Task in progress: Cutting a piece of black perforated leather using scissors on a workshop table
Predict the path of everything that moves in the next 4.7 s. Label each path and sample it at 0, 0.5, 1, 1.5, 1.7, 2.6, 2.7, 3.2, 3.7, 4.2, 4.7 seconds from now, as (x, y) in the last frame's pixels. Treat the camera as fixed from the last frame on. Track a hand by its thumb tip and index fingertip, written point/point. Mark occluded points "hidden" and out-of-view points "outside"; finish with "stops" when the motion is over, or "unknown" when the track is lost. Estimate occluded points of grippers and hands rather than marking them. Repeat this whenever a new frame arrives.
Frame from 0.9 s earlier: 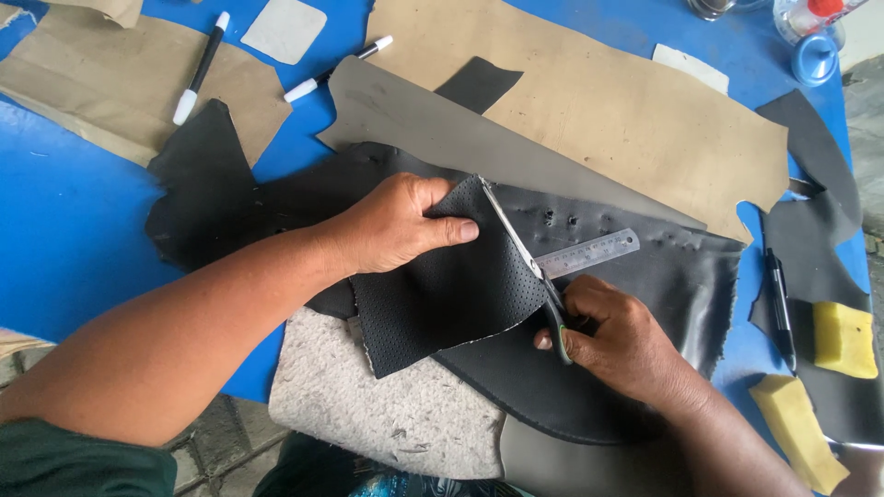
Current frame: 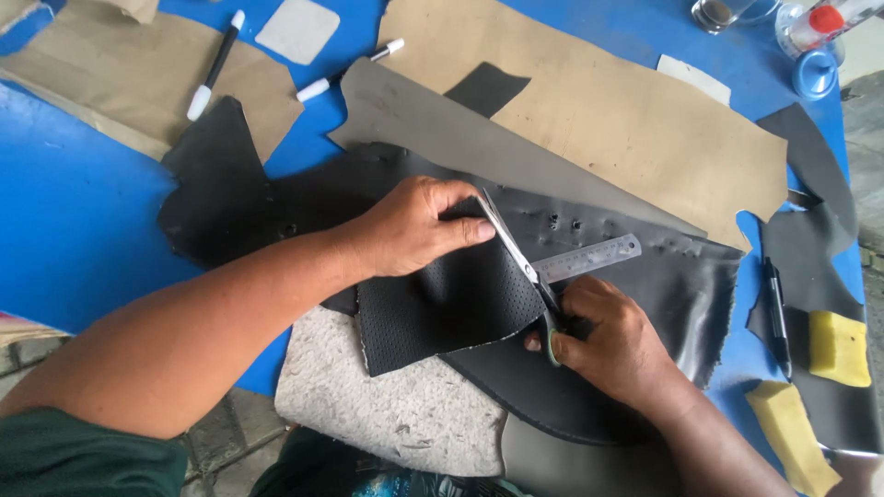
black perforated leather piece: (446, 295) (448, 293) (444, 300) (446, 304) (444, 306) (436, 258) (436, 256) (442, 263) (447, 279) (442, 254) (471, 255)
scissors with black and green handles: (533, 276) (534, 274) (531, 278) (535, 279) (528, 278) (563, 288) (565, 286) (557, 284) (549, 287) (566, 285) (568, 267)
left hand: (499, 224)/(500, 220) (497, 228)/(494, 228) (502, 239)/(491, 242) (504, 233)/(471, 257) (494, 255)/(476, 261) (460, 210)/(478, 187) (459, 207)/(467, 200) (466, 217)/(476, 205) (471, 236)/(474, 224) (470, 201)/(476, 189) (447, 219)/(458, 177)
right hand: (536, 338)/(564, 325) (534, 337)/(568, 325) (530, 340)/(565, 333) (539, 343)/(566, 338) (531, 344)/(563, 335) (573, 358)/(613, 338) (572, 350)/(618, 341) (563, 351)/(596, 337) (554, 356)/(584, 342) (574, 355)/(594, 344) (571, 329)/(595, 329)

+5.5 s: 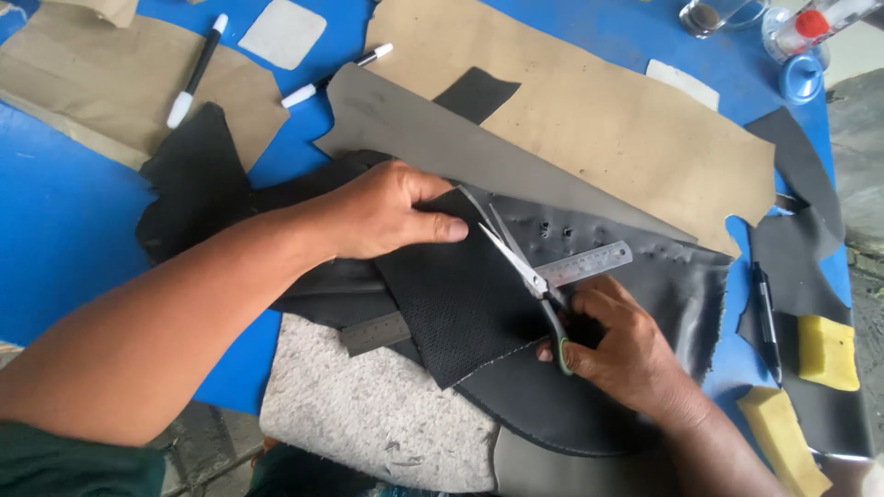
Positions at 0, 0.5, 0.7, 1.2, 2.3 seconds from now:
black perforated leather piece: (456, 293) (460, 299) (459, 303) (460, 303) (458, 310)
left hand: (463, 231)/(466, 225) (469, 245)/(479, 240) (469, 249)/(480, 243) (470, 247)/(484, 240) (477, 244)/(478, 252)
right hand: (543, 356)/(571, 328) (537, 356)/(574, 343) (533, 355)/(571, 347) (533, 352)/(571, 346) (529, 345)/(561, 330)

